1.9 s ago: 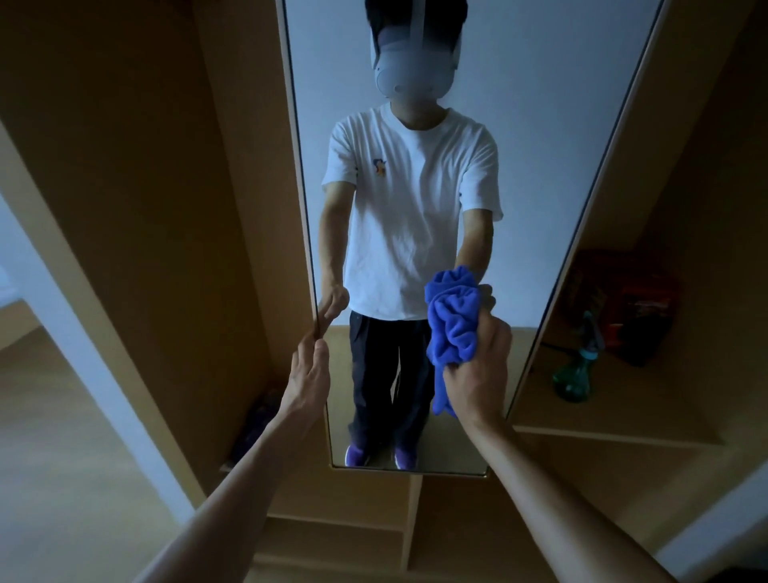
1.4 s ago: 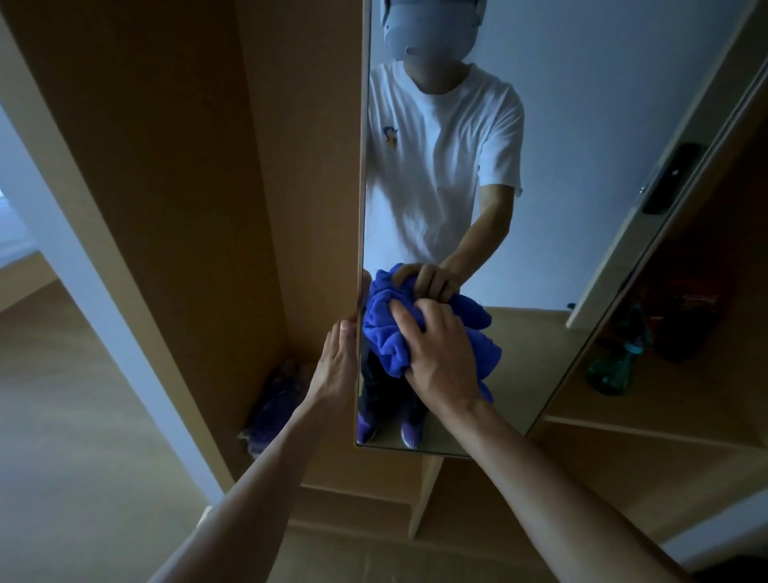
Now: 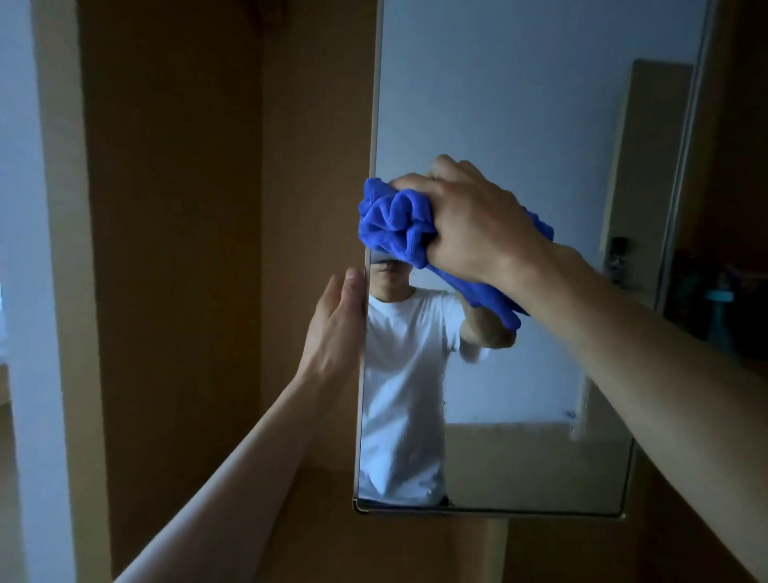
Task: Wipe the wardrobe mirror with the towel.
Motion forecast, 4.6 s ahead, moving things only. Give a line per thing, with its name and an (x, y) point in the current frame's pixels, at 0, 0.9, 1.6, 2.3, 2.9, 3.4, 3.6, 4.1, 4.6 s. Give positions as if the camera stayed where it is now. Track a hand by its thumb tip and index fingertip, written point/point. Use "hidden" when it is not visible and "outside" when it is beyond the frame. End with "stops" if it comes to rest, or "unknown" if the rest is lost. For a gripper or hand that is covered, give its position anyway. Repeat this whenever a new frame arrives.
blue towel: (414, 231) (410, 359) (420, 270) (476, 254) (490, 323) (539, 224) (537, 246) (535, 321) (605, 251)
left hand: (355, 265)/(377, 283) (337, 279)/(380, 302) (353, 288)/(377, 315) (384, 304)/(388, 318) (403, 297)/(372, 291) (409, 295)/(377, 292) (412, 298)/(380, 295) (418, 298)/(382, 300) (420, 305)/(356, 277)
right hand: (409, 235)/(398, 205) (397, 363)/(377, 317) (419, 274)/(403, 238) (482, 250)/(464, 215) (494, 324)/(480, 308) (544, 220)/(525, 188) (543, 244)/(523, 211) (536, 323)/(515, 292) (605, 252)/(596, 223)

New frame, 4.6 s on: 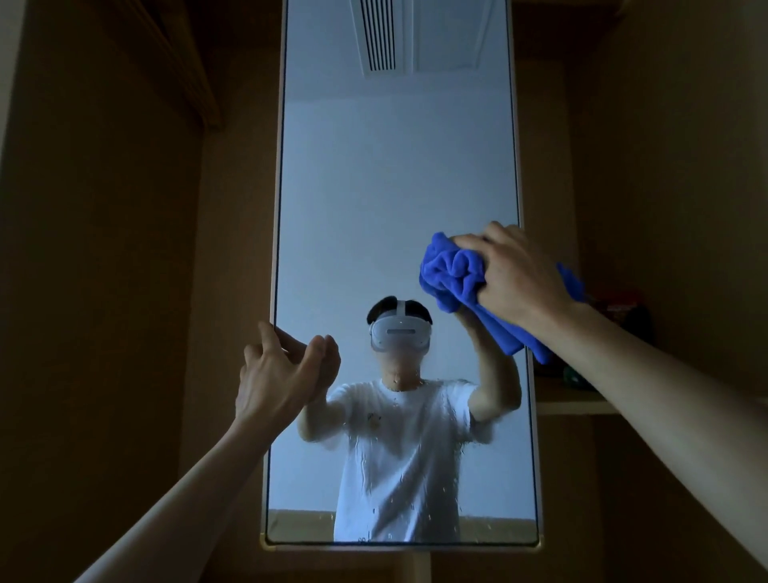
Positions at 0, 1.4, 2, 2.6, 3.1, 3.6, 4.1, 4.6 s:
blue towel: (468, 276) (477, 312) (296, 319) (428, 312) (509, 301) (343, 326) (310, 364) (308, 445)
left hand: (319, 336)/(263, 318) (290, 328)/(280, 327) (253, 326)/(294, 349) (267, 326)/(292, 340) (265, 334)/(284, 365) (249, 324)/(287, 377) (225, 335)/(280, 333) (228, 364)/(278, 369)
right hand: (467, 277)/(457, 255) (471, 297)/(480, 280) (289, 314)/(310, 292) (422, 297)/(436, 271) (507, 287)/(520, 278) (339, 320)/(344, 293) (315, 359)/(294, 336) (315, 454)/(290, 419)

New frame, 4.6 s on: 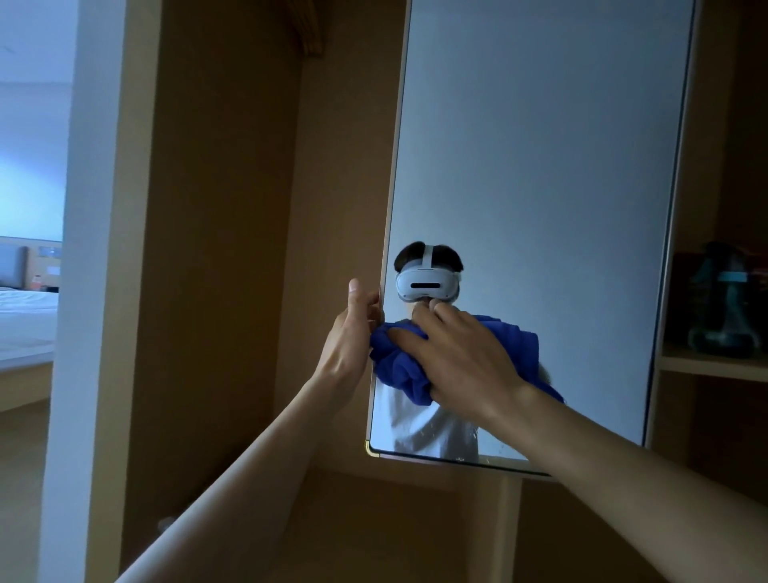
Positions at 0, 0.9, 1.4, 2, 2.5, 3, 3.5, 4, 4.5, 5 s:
blue towel: (418, 363) (431, 367) (491, 283) (517, 340) (548, 305) (564, 369) (608, 308) (605, 372) (618, 262) (623, 357)
left hand: (352, 279)/(391, 292) (366, 321)/(390, 337) (383, 332)/(391, 347) (403, 345)/(392, 352) (419, 322)/(398, 319) (434, 331)/(377, 310) (436, 332)/(374, 309) (434, 336)/(378, 310) (431, 331)/(377, 310) (429, 330)/(378, 307)
right hand: (424, 372)/(402, 337) (436, 366)/(420, 336) (493, 291)/(482, 260) (521, 342)/(505, 325) (547, 315)/(528, 282) (561, 369)/(539, 346) (612, 312)/(588, 283) (606, 381)/(587, 334) (626, 272)/(614, 228) (614, 346)/(629, 307)

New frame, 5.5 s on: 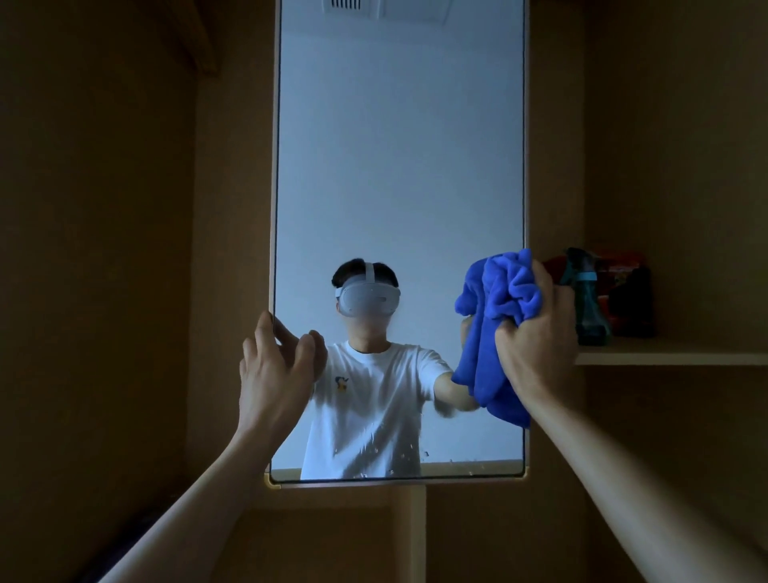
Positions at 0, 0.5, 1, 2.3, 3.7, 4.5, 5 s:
blue towel: (506, 319) (417, 320) (289, 321) (502, 322) (290, 377) (299, 474) (331, 412)
left hand: (306, 334)/(266, 308) (277, 331)/(266, 307) (250, 334)/(285, 328) (266, 341)/(261, 313) (217, 382)/(281, 395) (240, 404)/(283, 416) (255, 419)/(284, 433)
right hand: (506, 308)/(529, 265) (411, 321)/(439, 266) (276, 308)/(308, 274) (500, 316)/(533, 275) (295, 382)/(277, 340) (286, 477)/(264, 444) (332, 417)/(313, 378)

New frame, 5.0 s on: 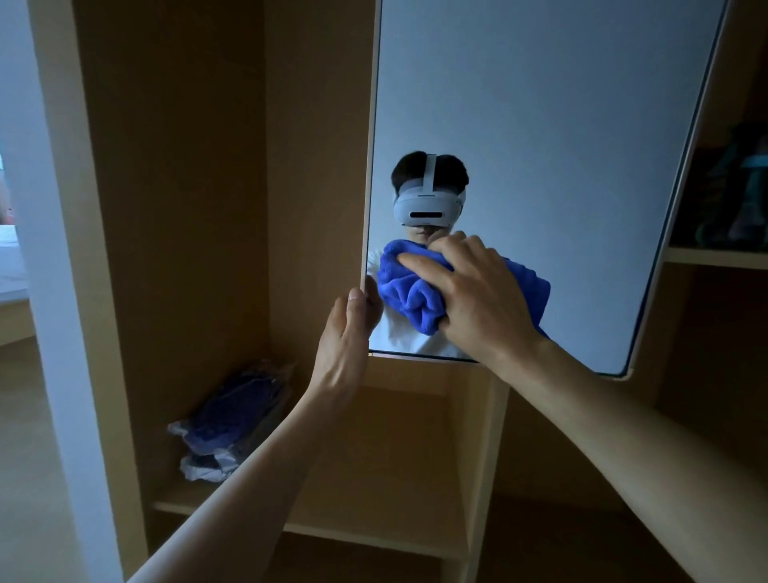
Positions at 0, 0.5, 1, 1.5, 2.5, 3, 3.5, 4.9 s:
blue towel: (430, 291) (441, 349) (506, 283) (506, 355) (579, 347) (600, 344) (624, 355) (389, 336)
left hand: (354, 289)/(380, 307) (384, 305)/(372, 297) (406, 315)/(357, 290) (402, 325)/(355, 292) (412, 325)/(355, 292) (412, 328)/(355, 294) (412, 334)/(356, 296) (354, 312)/(380, 314)
right hand: (430, 295)/(413, 254) (437, 353)/(414, 319) (505, 288)/(483, 250) (506, 357)/(478, 326) (575, 350)/(549, 314) (592, 362)/(602, 305) (607, 348)/(643, 305) (375, 334)/(402, 292)

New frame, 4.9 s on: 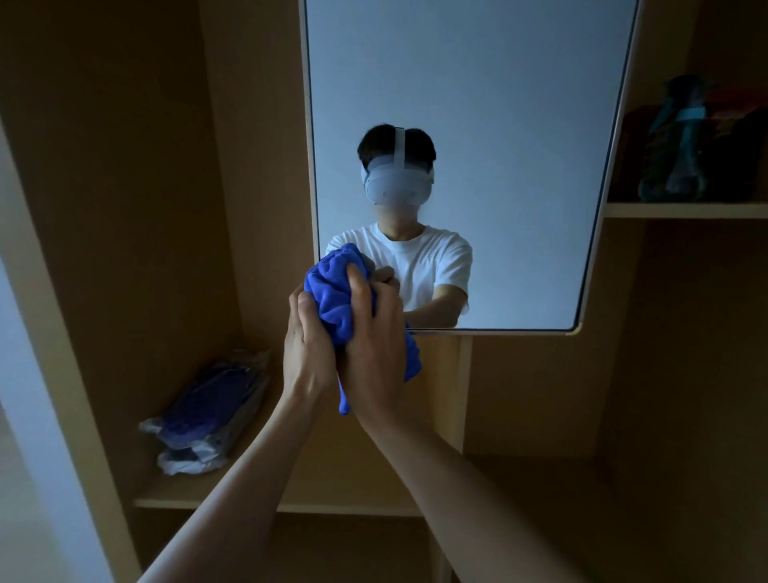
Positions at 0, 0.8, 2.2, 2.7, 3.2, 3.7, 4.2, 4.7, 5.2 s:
blue towel: (346, 313) (456, 323) (347, 325) (356, 304) (376, 66) outside outside outside outside
left hand: (306, 291)/(336, 292) (305, 298)/(321, 293) (294, 287)/(333, 295) (284, 234)/(322, 259) (310, 11)/(306, 13) outside outside outside outside
right hand: (332, 312)/(354, 268) (448, 317)/(469, 280) (347, 331)/(354, 284) (343, 307)/(340, 255) (366, 68)/(354, 30) outside outside outside outside

